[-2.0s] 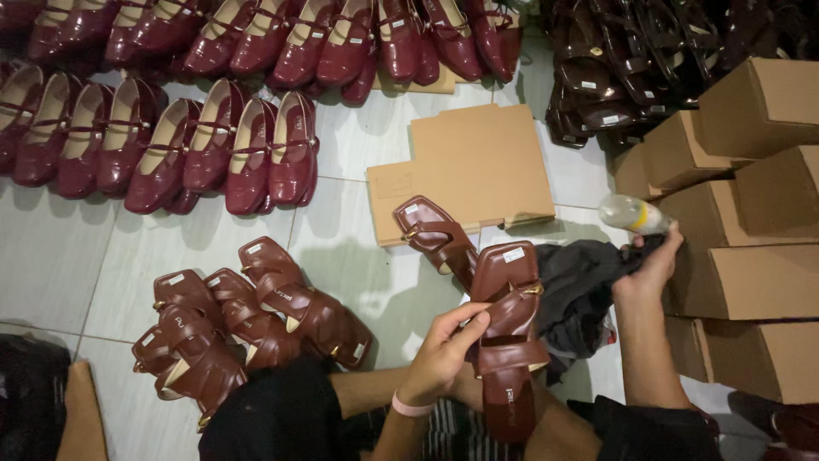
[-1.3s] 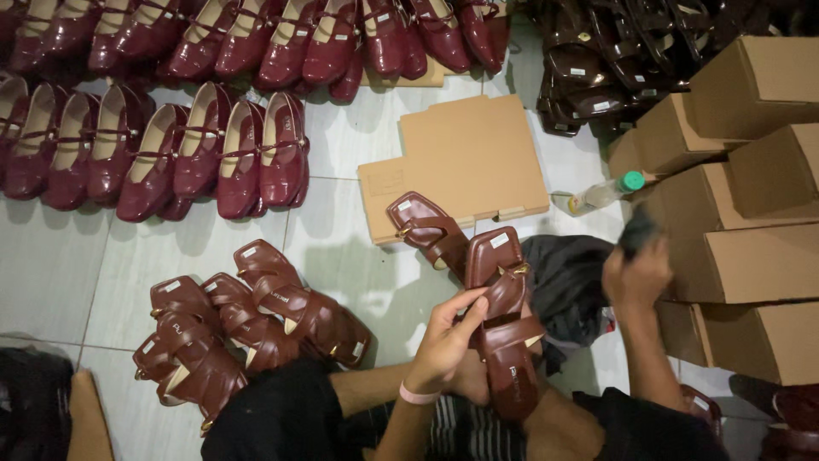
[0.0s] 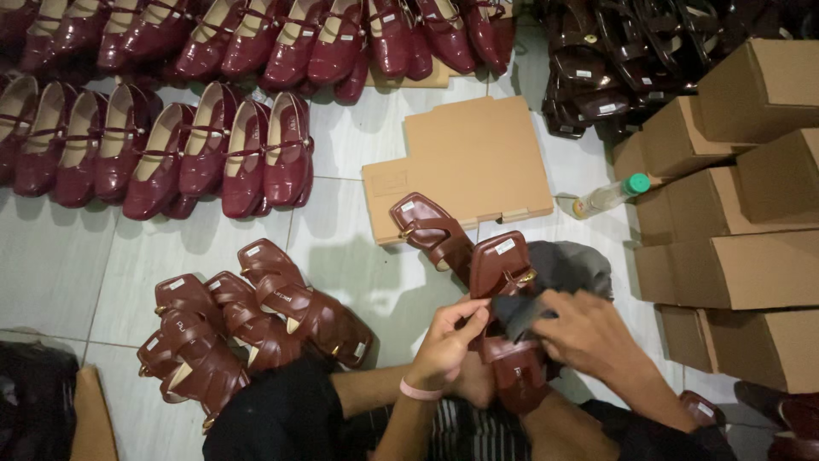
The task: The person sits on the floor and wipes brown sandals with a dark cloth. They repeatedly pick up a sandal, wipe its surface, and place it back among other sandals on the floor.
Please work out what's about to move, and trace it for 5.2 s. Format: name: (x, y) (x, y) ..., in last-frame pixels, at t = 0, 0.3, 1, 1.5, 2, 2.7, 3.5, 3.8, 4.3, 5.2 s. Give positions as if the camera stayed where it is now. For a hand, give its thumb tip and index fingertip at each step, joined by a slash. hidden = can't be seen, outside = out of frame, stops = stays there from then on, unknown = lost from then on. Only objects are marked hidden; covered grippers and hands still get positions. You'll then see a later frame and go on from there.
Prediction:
brown strappy sandal: (509, 320) (509, 320) (508, 318) (509, 319) (501, 320) (503, 326) (478, 300) (474, 292) (451, 285) (450, 288)
left hand: (487, 311)/(503, 304) (486, 310)/(500, 304) (485, 315)/(502, 305) (483, 314)/(500, 308) (470, 300)/(485, 298) (475, 309)/(491, 316) (445, 277)/(467, 267) (447, 276)/(462, 263) (414, 268)/(433, 252) (418, 266)/(433, 256)
right hand: (549, 328)/(549, 324) (553, 331)/(548, 323) (546, 328)/(545, 325) (545, 316)/(545, 320) (567, 308)/(574, 290) (546, 323)/(568, 305) (541, 339)/(556, 329) (498, 352)/(506, 326) (523, 392)/(528, 372) (523, 377)/(522, 357)

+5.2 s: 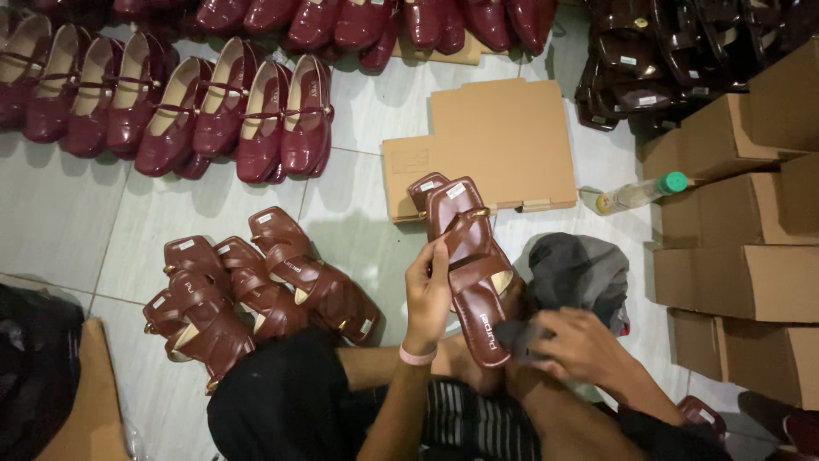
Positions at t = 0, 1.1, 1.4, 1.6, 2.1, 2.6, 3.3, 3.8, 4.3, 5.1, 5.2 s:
brown strappy sandal: (471, 271) (416, 263) (379, 259) (354, 255) (373, 224) (350, 228) stops
brown strappy sandal: (425, 193) (458, 230) (416, 233) (398, 228) (423, 256) (393, 257) stops
brown strappy sandal: (283, 241) (283, 241) (283, 241) (283, 241) (283, 241) (283, 241) (310, 238) (233, 222) (432, 257) (485, 263) (487, 264)
brown strappy sandal: (330, 295) (330, 295) (330, 295) (330, 295) (330, 295) (330, 295) (330, 295) (290, 269) (451, 377) stops
dark grey cloth: (573, 287) (575, 279) (561, 275) (560, 281) (557, 269) (561, 286) (585, 277) (585, 276) (586, 282) stops
clear bottle with green cap: (640, 193) (640, 193) (640, 193) (640, 193) (640, 193) (640, 193) (640, 193) (641, 197) (672, 242) (640, 216) (629, 211)
left hand: (442, 246)/(457, 237) (438, 275)/(391, 237) (390, 269)/(337, 239) (363, 257)/(306, 237) (373, 221)/(342, 194) (337, 246)/(305, 224) (324, 256)/(294, 257) (272, 254)/(236, 240) (451, 264)/(418, 224) (451, 239)/(505, 246) (452, 259)/(497, 253)
right hand: (535, 366)/(536, 347) (495, 267)/(515, 250) (458, 257)/(474, 242) (445, 249)/(454, 230) (467, 272)/(482, 246) (464, 282)/(460, 265) (643, 207)/(680, 202) (653, 192)/(669, 197) (697, 234)/(670, 226) (668, 223)/(691, 223) (644, 213)/(662, 221)

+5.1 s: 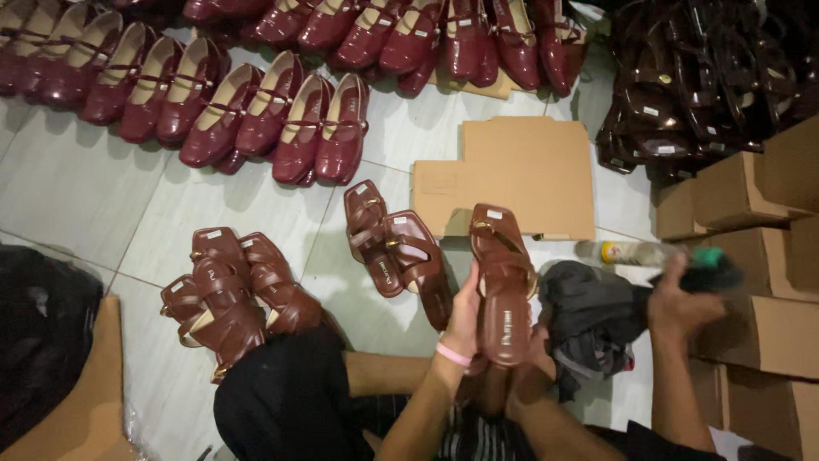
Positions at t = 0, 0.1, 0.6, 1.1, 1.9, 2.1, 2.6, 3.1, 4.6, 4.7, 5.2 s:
brown strappy sandal: (503, 282) (504, 284) (491, 269) (494, 263) (501, 267) (495, 266) (493, 269) (500, 279) (513, 308) (512, 308) (509, 303)
clear bottle with green cap: (653, 255) (641, 249) stops
left hand: (473, 255)/(525, 267) (472, 274)/(515, 273) (470, 273)/(483, 240) (474, 275)/(477, 240) (463, 286)/(490, 243) (452, 280)/(478, 243) (462, 292)/(473, 254) (465, 288)/(479, 255) (507, 318)/(500, 284) stops
right hand: (678, 265)/(700, 267) (655, 253)/(671, 263) (579, 324)/(595, 326) (519, 341)/(512, 315) (524, 352)/(514, 322) (521, 353)/(511, 323) (517, 333)/(518, 312) (520, 335)/(518, 304) (531, 347)/(531, 332) (525, 341)/(526, 326) (522, 336)/(527, 330)

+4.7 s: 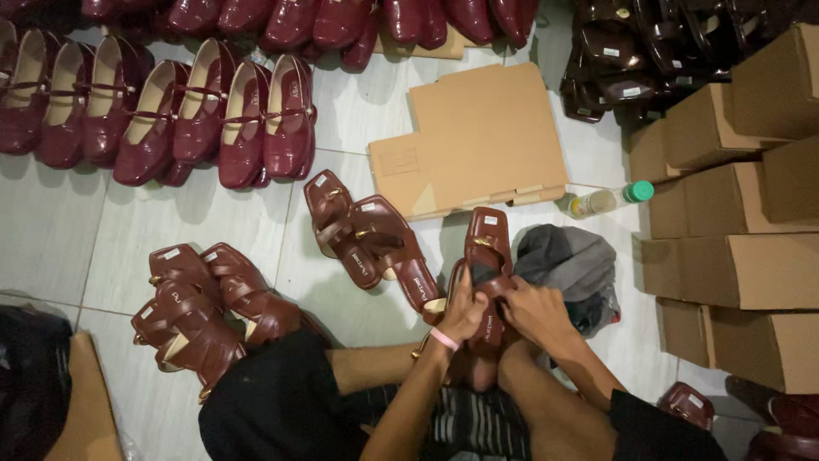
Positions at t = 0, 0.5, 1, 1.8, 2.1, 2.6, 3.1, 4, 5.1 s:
dark grey cloth: (566, 273) (563, 272) (562, 273) (564, 274) (563, 273) (561, 273) (562, 276) (563, 283) (564, 289)
left hand: (486, 291)/(474, 253) (479, 292)/(473, 250) (451, 270)/(469, 246) (455, 275)/(467, 245) (454, 275)/(473, 248) (448, 278)/(461, 246) (405, 265)/(488, 268) (415, 274)/(476, 255) (474, 321)/(495, 280)
right hand: (506, 308)/(505, 292) (502, 303)/(507, 296) (505, 320)/(498, 299) (501, 321)/(495, 299) (506, 319)/(502, 297) (500, 317)/(494, 298) (526, 324)/(537, 316) (508, 337)/(528, 326) (517, 371)/(553, 356)

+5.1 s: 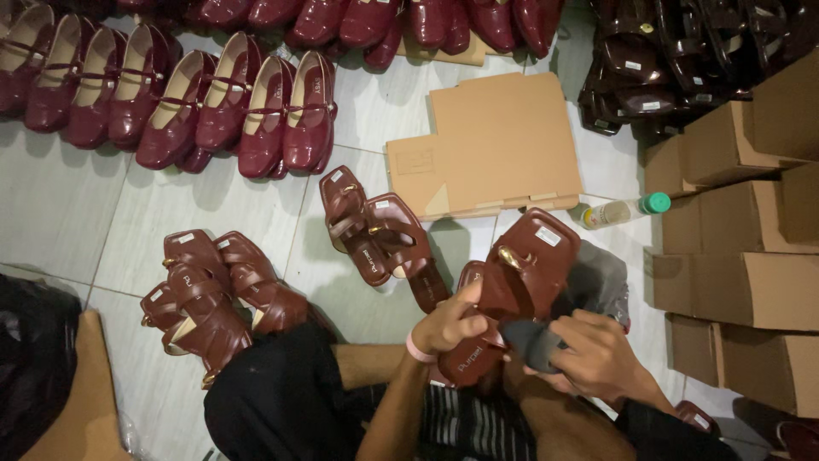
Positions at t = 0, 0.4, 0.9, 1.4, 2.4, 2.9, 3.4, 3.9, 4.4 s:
brown strappy sandal: (509, 295) (502, 296) (502, 298) (498, 293) (521, 302) (507, 261) (504, 261) (502, 277) (497, 282)
dark grey cloth: (578, 295) (577, 293) (579, 285) (574, 282) (580, 275) (573, 281) stops
left hand: (488, 320)/(509, 282) (456, 310)/(509, 273) (427, 280)/(497, 265) (424, 270)/(516, 291) (508, 346)/(518, 260) (504, 310)/(482, 232) (504, 315)/(479, 237) (507, 334)/(518, 295) (509, 321)/(512, 290)
right hand: (528, 373)/(565, 360) (574, 378)/(590, 358) (546, 335)/(574, 333) (541, 331)/(566, 330) (556, 321)/(579, 308) (542, 328)/(574, 329) (533, 328)/(554, 315) (546, 328)/(582, 330) (552, 328)/(567, 315)

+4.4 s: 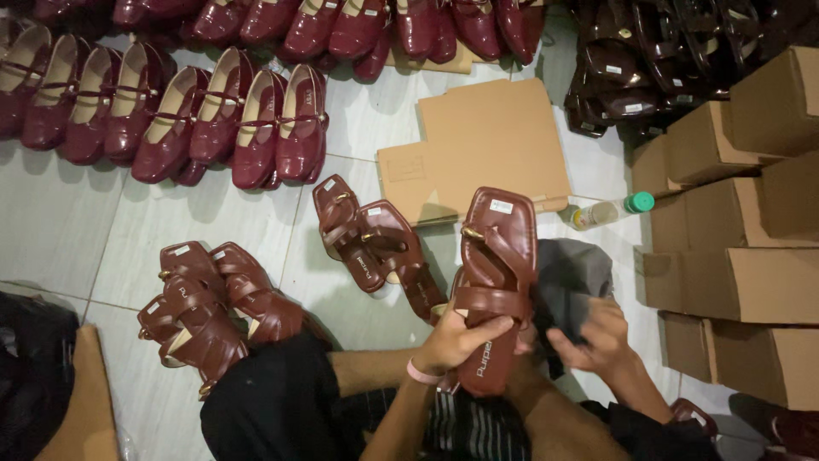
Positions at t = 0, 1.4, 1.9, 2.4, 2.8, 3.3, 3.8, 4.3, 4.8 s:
brown strappy sandal: (493, 288) (516, 343) (513, 343) (513, 337) (505, 331) (499, 326) (498, 327) stops
dark grey cloth: (569, 287) (600, 292) (596, 291) (594, 290) (592, 291) (576, 288) stops
clear bottle with green cap: (610, 211) (647, 236) (700, 274) (663, 259) (638, 229) (649, 224) stops
left hand: (506, 326)/(508, 295) (521, 379)/(494, 288) (515, 380)/(485, 294) (515, 365)/(481, 284) (509, 347)/(504, 284) (495, 346)/(484, 284) (501, 348)/(493, 285) (494, 348)/(490, 283) (495, 344)/(490, 285)
right hand: (549, 333)/(563, 320) (700, 238)/(733, 243) (706, 275)/(681, 261) (712, 272)/(684, 266) (650, 224)/(672, 228) (572, 338)/(581, 325) (578, 317)/(568, 305) (579, 320)/(567, 308) (571, 322)/(560, 309)

